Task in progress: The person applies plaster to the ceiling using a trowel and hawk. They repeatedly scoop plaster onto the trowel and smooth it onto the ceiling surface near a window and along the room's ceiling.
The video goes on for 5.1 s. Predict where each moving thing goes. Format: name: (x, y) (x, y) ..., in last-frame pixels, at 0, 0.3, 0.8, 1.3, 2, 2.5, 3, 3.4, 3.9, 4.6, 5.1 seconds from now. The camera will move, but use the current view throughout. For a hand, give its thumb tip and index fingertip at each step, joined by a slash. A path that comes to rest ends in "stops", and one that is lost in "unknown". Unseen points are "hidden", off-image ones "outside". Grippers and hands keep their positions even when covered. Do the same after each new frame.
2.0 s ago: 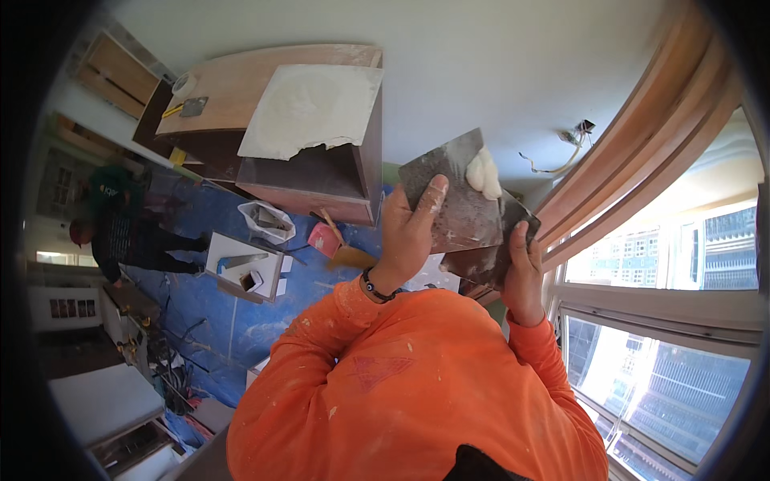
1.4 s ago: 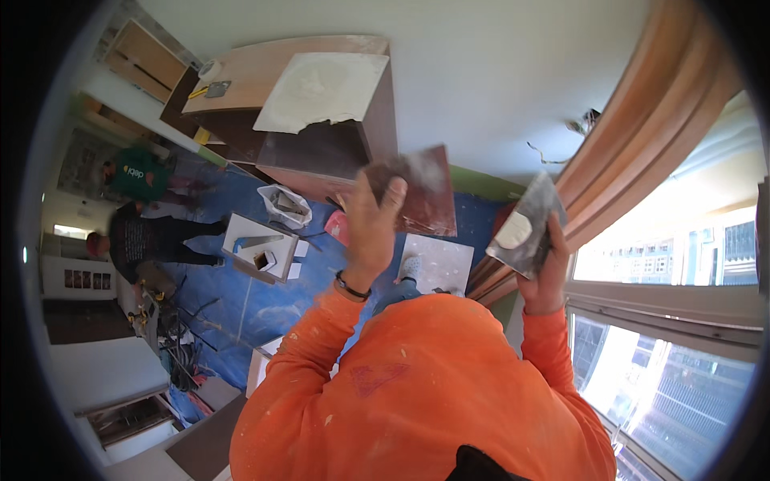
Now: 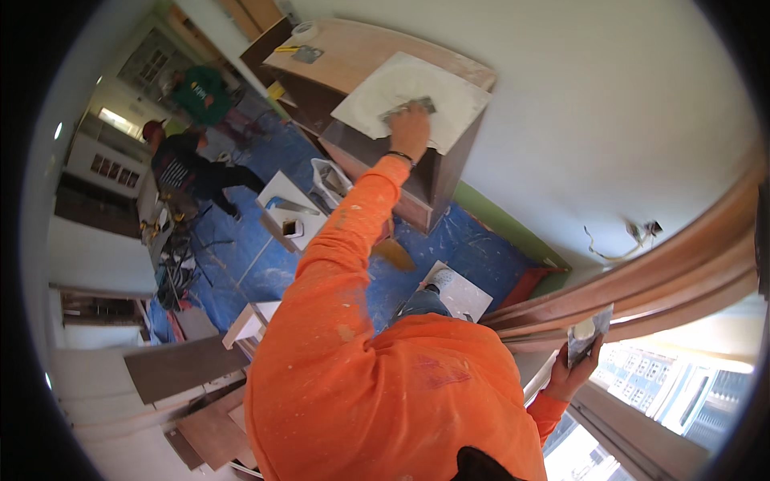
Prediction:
flat metal plaster scraper: (408, 109) (423, 98) (417, 98) (493, 131) (532, 314) (510, 350) (522, 331) (555, 385) (512, 285) (505, 338) (506, 345)
flat metal plaster scraper: (588, 334) (591, 315) (592, 324) (587, 319) (595, 337) (590, 345) (561, 341) (580, 328) (532, 339) (587, 347) (583, 346)
left hand: (420, 118)/(417, 111) (433, 102)/(429, 102) (430, 101)/(427, 101) (480, 131)/(478, 133) (510, 322)/(542, 329) (508, 341)/(514, 316) (522, 315)/(521, 296) (526, 402)/(553, 416) (514, 273)/(526, 254) (507, 333)/(509, 303) (505, 337)/(511, 319)
right hand: (593, 339)/(592, 327) (576, 328)/(602, 309) (605, 326)/(598, 314) (586, 325)/(591, 311) (603, 336)/(598, 322) (617, 361)/(615, 332) (578, 344)/(567, 323) (584, 355)/(574, 329) (556, 333)/(544, 315) (609, 358)/(607, 334) (610, 359)/(605, 331)

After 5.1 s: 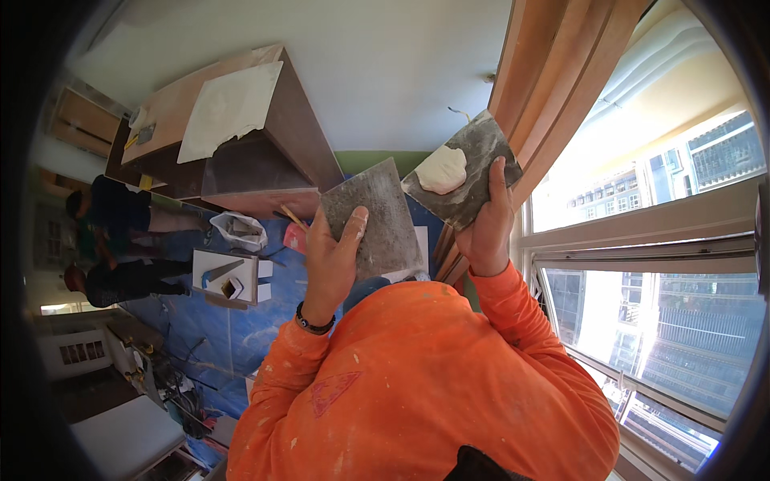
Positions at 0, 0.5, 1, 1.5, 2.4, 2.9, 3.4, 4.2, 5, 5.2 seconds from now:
flat metal plaster scraper: (374, 220) (337, 174) (370, 182) (383, 134) (411, 107) (467, 226) (423, 140) (487, 132) (594, 166) (638, 64)
flat metal plaster scraper: (463, 171) (480, 183) (479, 205) (456, 231) (537, 166) (507, 197) (537, 208) (551, 198) (585, 349) (571, 376)
left hand: (362, 212)/(360, 195) (297, 169)/(317, 143) (331, 176)/(350, 159) (351, 129)/(365, 116) (368, 119)/(373, 83) (453, 261)/(476, 251) (411, 122)/(420, 103) (469, 133)/(492, 115) (585, 162)/(599, 146) (618, 44)/(630, 38)
right hand: (503, 160)/(476, 142) (505, 186)/(479, 176) (473, 240)/(456, 239) (457, 277)/(447, 268) (558, 192)/(556, 159) (526, 185)/(496, 172) (567, 202)/(555, 187) (577, 206)/(575, 199) (598, 370)/(606, 355) (581, 398)/(589, 381)

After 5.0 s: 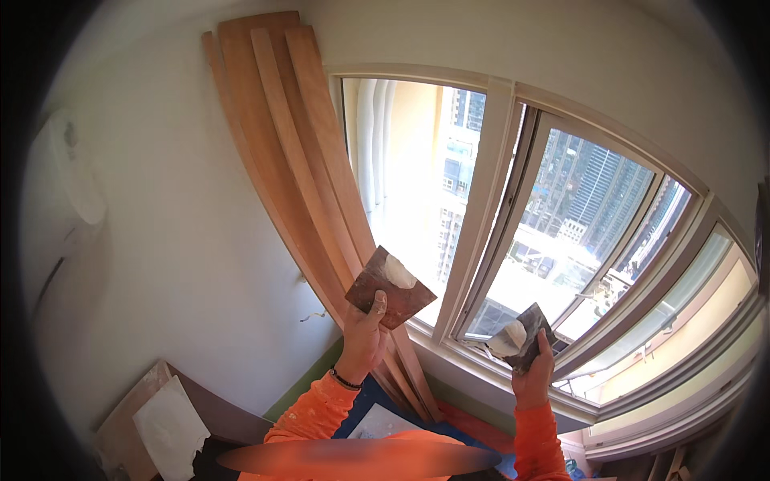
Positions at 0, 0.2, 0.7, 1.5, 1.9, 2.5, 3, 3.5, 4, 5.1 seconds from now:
flat metal plaster scraper: (390, 287) (349, 217) (211, 18) outside hidden outside outside outside hidden hidden
flat metal plaster scraper: (521, 338) (542, 351) (571, 374) (571, 385) (576, 385) (574, 373) (569, 369) (573, 368) (581, 365) (586, 380)
left hand: (383, 293)/(382, 274) (330, 225)/(333, 205) (218, 13)/(210, 11) unknown
right hand: (542, 331)/(535, 321) (564, 345)/(554, 335) (571, 372)/(582, 355) (577, 384)/(584, 370) (589, 383)/(586, 370) (588, 373)/(583, 359) (585, 365)/(580, 353) (587, 366)/(579, 356) (593, 366)/(589, 354) (600, 383)/(597, 369)

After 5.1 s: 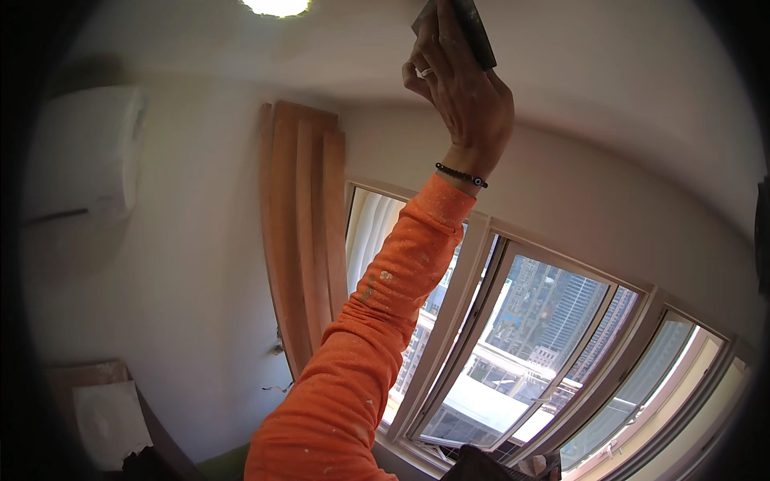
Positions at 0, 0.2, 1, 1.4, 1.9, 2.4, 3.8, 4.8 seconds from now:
flat metal plaster scraper: (461, 29) (373, 32) (351, 25) (352, 23) (363, 28) outside (356, 31) (472, 461)
flat metal plaster scraper: (540, 467) (536, 465) (534, 463) (535, 465) (537, 462) (541, 467) (529, 471) (491, 465)
left hand: (479, 47)/(446, 2) (395, 47)/(357, 21) (368, 47)/(330, 12) (377, 39)/(338, 7) (378, 27)/(337, 7) outside (373, 46)/(337, 16) (448, 474)/(481, 461)
right hand: (554, 467)/(551, 457) (549, 469)/(546, 460) (547, 467)/(544, 456) (548, 469)/(546, 458) (548, 464)/(545, 453) (555, 469)/(552, 458) (546, 471)/(542, 460) (504, 461)/(495, 449)

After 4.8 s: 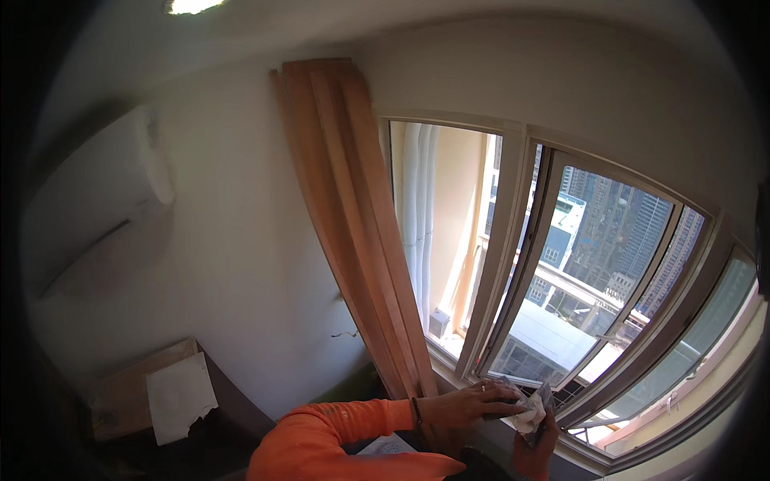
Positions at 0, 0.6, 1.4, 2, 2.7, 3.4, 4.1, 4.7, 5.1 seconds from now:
flat metal plaster scraper: (515, 406) (494, 412) (512, 414) (533, 423) (422, 252) (272, 41) (260, 36) outside (275, 49)
flat metal plaster scraper: (537, 412) (561, 398) (551, 425) (571, 414) (597, 403) (601, 378) (584, 379) (613, 415) (609, 412)
left hand: (489, 419)/(523, 408) (492, 394)/(494, 393) (498, 427)/(519, 420) (510, 430)/(544, 423) (412, 257)/(408, 242) (275, 31)/(268, 31) (276, 35)/(267, 32) outside (282, 44)/(284, 41)
right hand: (550, 409)/(544, 393) (585, 399)/(574, 385) (575, 415)/(559, 407) (585, 413)/(577, 404) (617, 403)/(611, 391) (592, 376)/(610, 364) (598, 379)/(602, 368) (610, 410)/(623, 403) (621, 415)/(622, 399)

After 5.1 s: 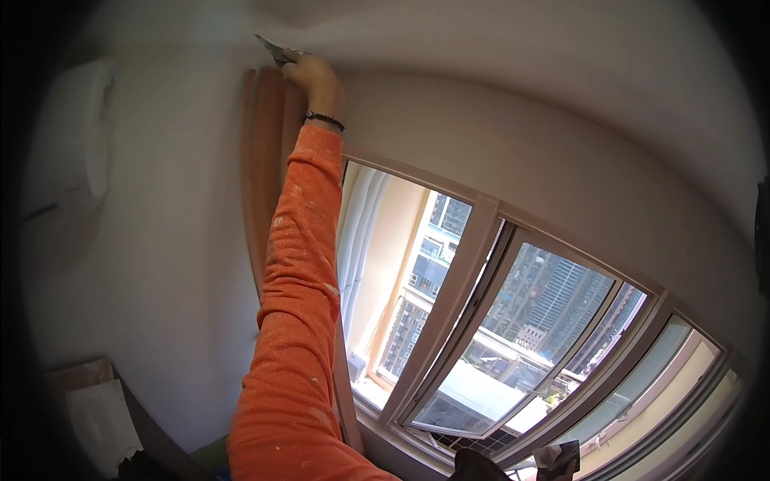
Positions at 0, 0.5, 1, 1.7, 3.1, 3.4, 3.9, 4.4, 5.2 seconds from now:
flat metal plaster scraper: (278, 49) (293, 19) (565, 88) (506, 447) (517, 480) outside (415, 338) (281, 70) (260, 29)
flat metal plaster scraper: (557, 458) (547, 458) (561, 466) (538, 468) outside (566, 468) (560, 473) (547, 447) (524, 442)
left hand: (290, 46)/(289, 43) (314, 23)/(302, 12) (569, 128)/(559, 75) (473, 455)/(501, 446) outside/(534, 477) outside (401, 339)/(402, 321) (274, 69)/(278, 66) (271, 30)/(267, 24)
right hand: (569, 459)/(568, 446) (545, 459)/(552, 450) (564, 467)/(570, 454) (555, 466)/(549, 456) outside/(556, 473) (584, 467)/(571, 460) (585, 468)/(576, 462) (557, 444)/(559, 433) (546, 439)/(540, 428)

